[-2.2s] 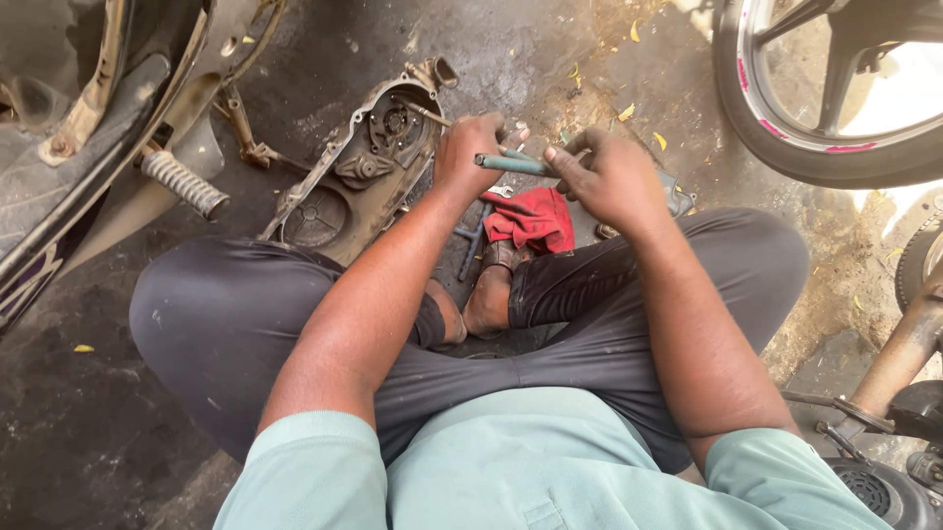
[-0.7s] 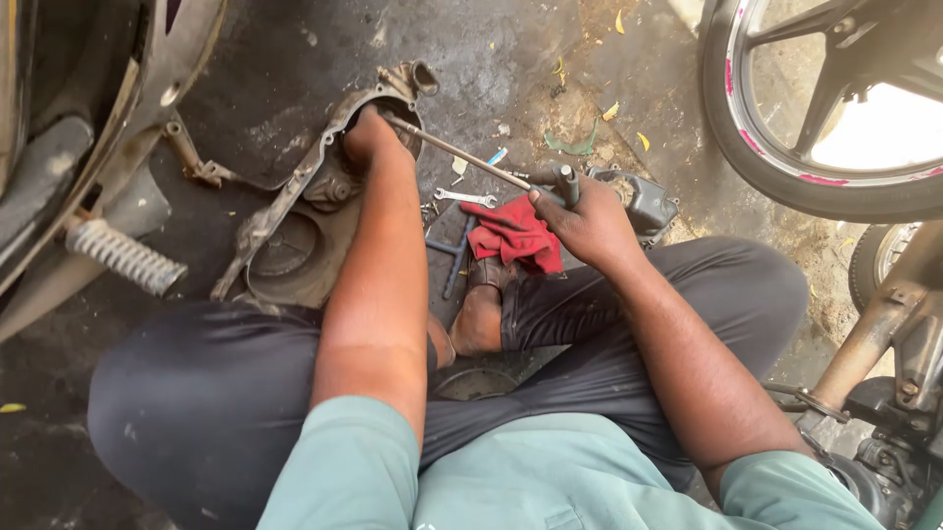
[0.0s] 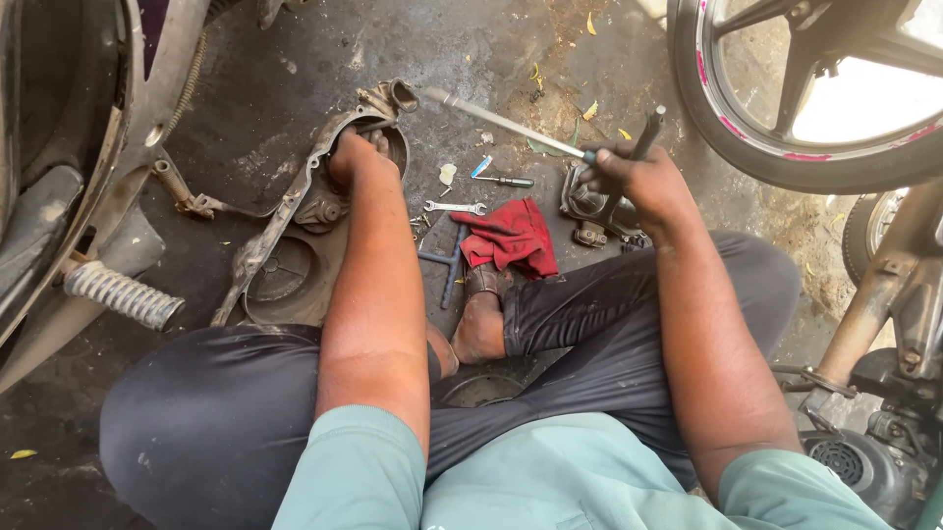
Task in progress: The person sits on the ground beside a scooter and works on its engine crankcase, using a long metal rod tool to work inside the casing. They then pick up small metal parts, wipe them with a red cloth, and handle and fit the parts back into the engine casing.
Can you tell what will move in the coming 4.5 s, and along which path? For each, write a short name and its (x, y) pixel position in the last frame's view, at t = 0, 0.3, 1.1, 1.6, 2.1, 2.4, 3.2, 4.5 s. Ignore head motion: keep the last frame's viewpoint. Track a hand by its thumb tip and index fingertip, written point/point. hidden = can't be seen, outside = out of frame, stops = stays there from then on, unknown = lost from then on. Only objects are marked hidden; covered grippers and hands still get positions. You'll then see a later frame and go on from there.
long T-handle socket wrench with green grip: (533, 135) (558, 123) (542, 146) (559, 133) (542, 131) (545, 126) (553, 178) (553, 178)
left hand: (356, 123)/(369, 133) (354, 121)/(368, 129) (354, 125)/(365, 126) (388, 125)/(394, 135) (516, 140)/(509, 148) (511, 174)/(503, 162) (409, 221)/(376, 164) (370, 209)/(323, 134)
right hand: (601, 156)/(588, 151) (588, 154)/(580, 147) (565, 169)/(561, 161) (569, 155)/(591, 158) (519, 122)/(505, 140) (521, 132)/(509, 137) (412, 168)/(410, 174) (361, 152)/(365, 143)

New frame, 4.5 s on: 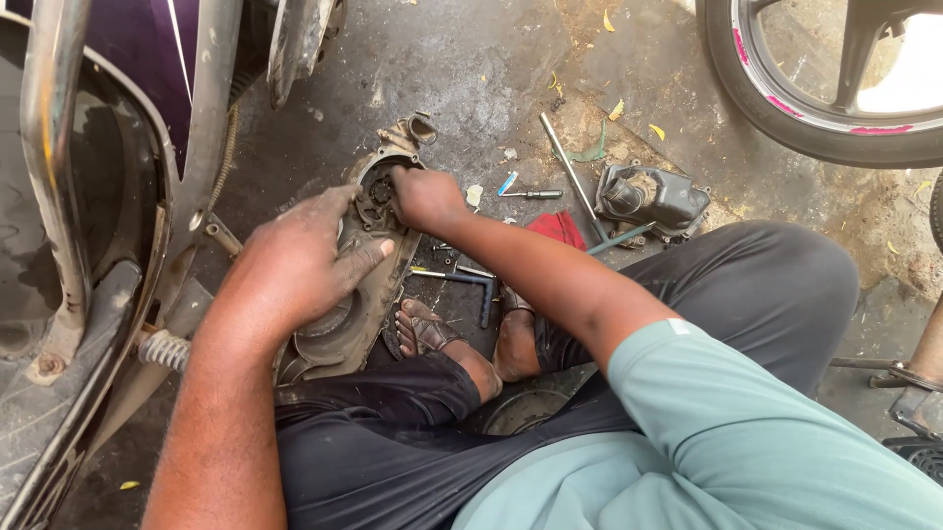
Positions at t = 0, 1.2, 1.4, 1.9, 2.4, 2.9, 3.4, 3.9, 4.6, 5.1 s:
small metal bolts: hidden hidden hidden hidden hidden hidden hidden hidden (379, 192) (379, 212)
left hand: (386, 249)/(343, 187) (388, 238)/(354, 171) (388, 235)/(353, 169) (390, 228)/(355, 170) (384, 232)/(357, 176) (386, 217)/(354, 161) (390, 215)/(351, 155) (379, 185)/(335, 153) (329, 173)/(375, 167) (328, 189)/(381, 188)
right hand: (399, 190)/(402, 181) (397, 199)/(393, 198) (383, 191)/(391, 195) (367, 181)/(369, 194) (387, 185)/(381, 194) (404, 169)/(394, 171) (398, 185)/(404, 146) (411, 124)/(408, 132) (383, 150)/(371, 169) (336, 246)/(346, 210)

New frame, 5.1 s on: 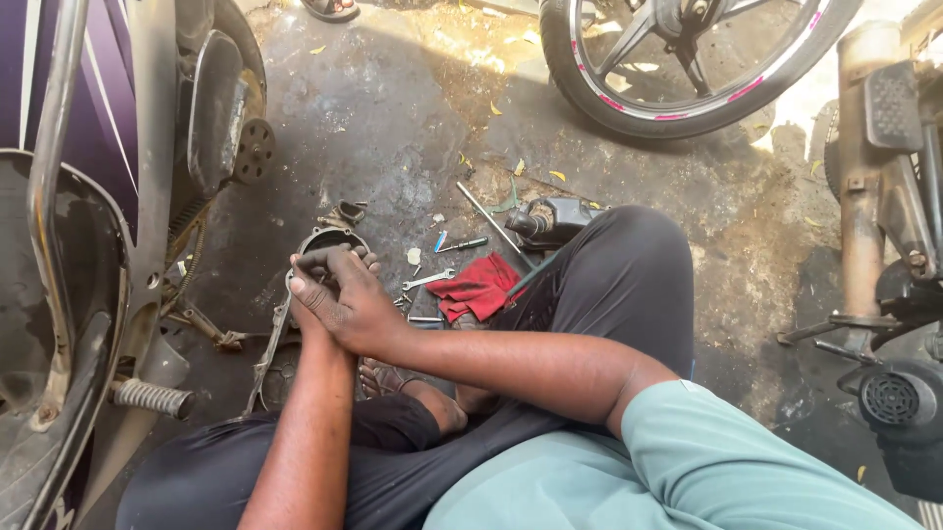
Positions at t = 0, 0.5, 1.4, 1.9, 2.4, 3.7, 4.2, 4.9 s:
red cloth: (476, 287) (476, 287) (476, 287) (495, 300) (412, 237) (358, 275) (338, 286) (323, 286)
small metal bolts: (337, 264) (339, 280) (364, 285) (376, 284) (349, 291) hidden hidden hidden
left hand: (299, 258)/(343, 252) (331, 262)/(331, 242) (337, 262)/(364, 249) (352, 248)/(377, 246) (320, 248)/(347, 262) (321, 255)/(358, 261) (292, 255)/(338, 253) (313, 264)/(322, 245)
right hand: (295, 284)/(303, 259) (351, 210)/(346, 210) (412, 218)/(408, 216) (486, 295)/(486, 287) (415, 201)/(399, 201) (337, 254)/(344, 254) (312, 286)/(301, 248) (320, 273)/(312, 268)

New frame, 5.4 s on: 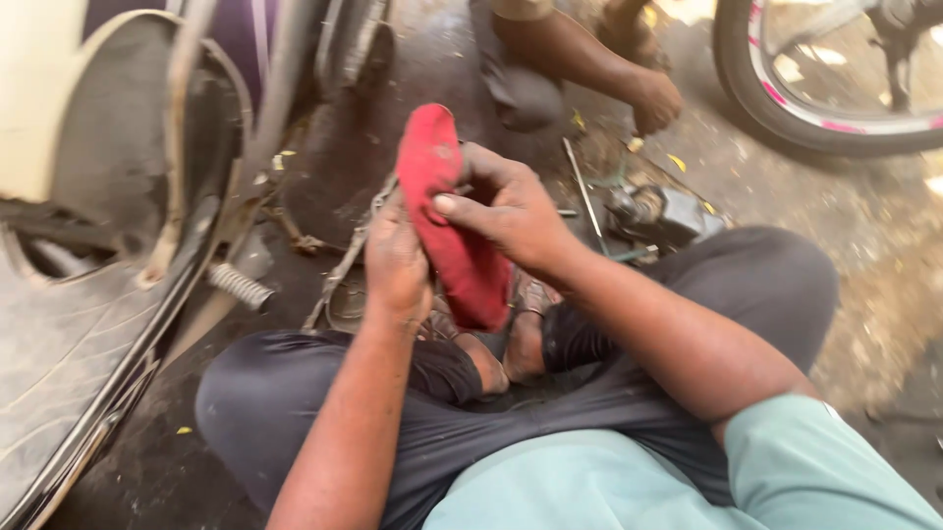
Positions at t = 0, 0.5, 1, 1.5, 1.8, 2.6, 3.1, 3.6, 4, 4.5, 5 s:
red cloth: (449, 221) (446, 217) (437, 212) (439, 229) (442, 200) (451, 186) (443, 228) (476, 239) (457, 211) (461, 235) (441, 221)
small metal bolts: hidden hidden hidden hidden hidden (394, 210) (406, 215) (445, 248) hidden hidden hidden
left hand: (406, 192)/(426, 174) (420, 187)/(442, 210) (420, 195)/(452, 199) (421, 195)/(446, 206) (415, 194)/(436, 217) (377, 203)/(398, 213) (378, 198)/(390, 205) (437, 194)/(460, 189) (413, 189)/(426, 197) (441, 197)/(442, 182) (420, 188)/(434, 196)
right hand: (442, 208)/(440, 193) (458, 188)/(441, 150) (445, 217)/(430, 165) (447, 198)/(426, 162) (448, 202)/(439, 174) (417, 253)/(406, 222) (447, 210)/(444, 195) (472, 175)/(471, 173) (468, 176)/(465, 173) (454, 183)/(447, 175) (450, 199)/(427, 179)

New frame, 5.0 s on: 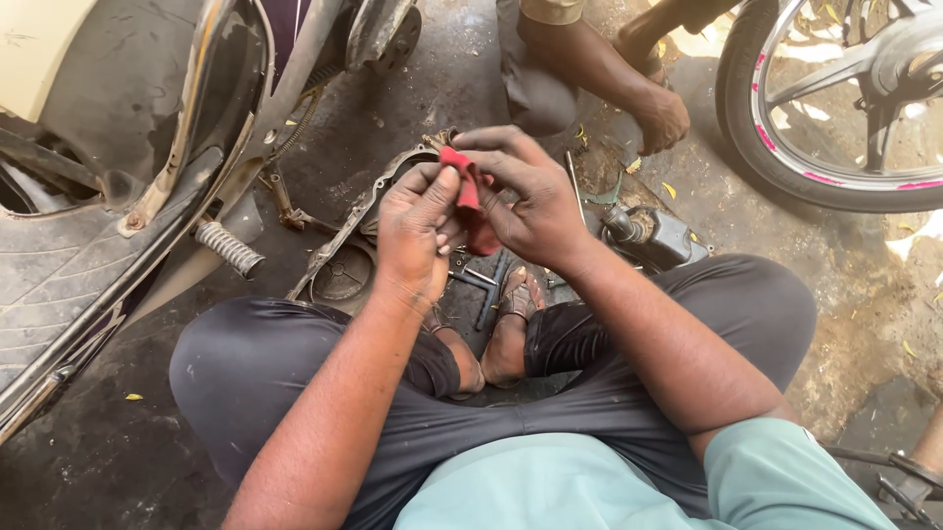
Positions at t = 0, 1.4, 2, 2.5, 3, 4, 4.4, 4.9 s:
red cloth: (469, 199) (463, 247) (480, 240) (453, 205) (435, 176) (444, 190) (470, 194) (452, 189)
left hand: (443, 167)/(455, 177) (445, 178)/(442, 204) (460, 183)/(468, 204) (399, 161)/(408, 180) (386, 156)/(424, 154) (415, 156)/(445, 176) (454, 170)/(472, 162) (411, 161)/(448, 171)
right hand: (473, 181)/(456, 157) (471, 205)/(474, 182) (480, 181)/(466, 204) (511, 140)/(516, 130) (459, 191)/(461, 170) (490, 161)/(487, 167) (476, 182)/(476, 184) (504, 161)/(500, 169)

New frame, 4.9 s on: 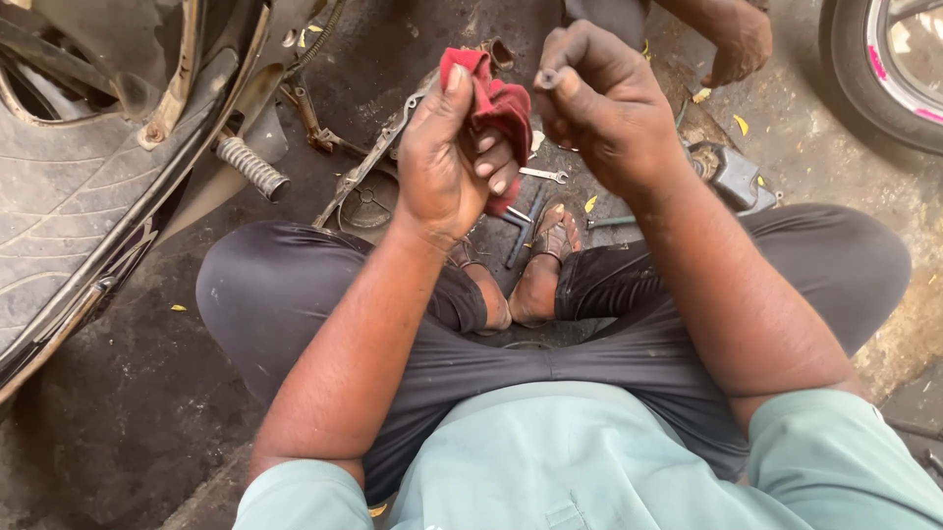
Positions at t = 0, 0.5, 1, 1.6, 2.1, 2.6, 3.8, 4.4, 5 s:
red cloth: (494, 110) (502, 117) (451, 63) (504, 103) (517, 115) (516, 133) (460, 75) (469, 84) (525, 165)
small metal bolts: hidden (466, 123) (468, 108) (484, 137) hidden hidden (472, 121) (478, 128) (560, 106)
left hand: (449, 73)/(491, 88) (432, 69)/(467, 75) (415, 60)/(473, 35) (476, 67)/(509, 98) (498, 79)/(520, 93) (520, 105)/(527, 106) (434, 73)/(473, 49) (447, 81)/(493, 63) (571, 185)/(566, 166)
right hand: (560, 75)/(554, 86) (572, 65)/(560, 79) (500, 119)/(499, 80) (549, 73)/(545, 64) (544, 81)/(543, 66) (534, 115)/(541, 94) (557, 77)/(558, 96) (483, 140)/(489, 124) (541, 118)/(541, 117)

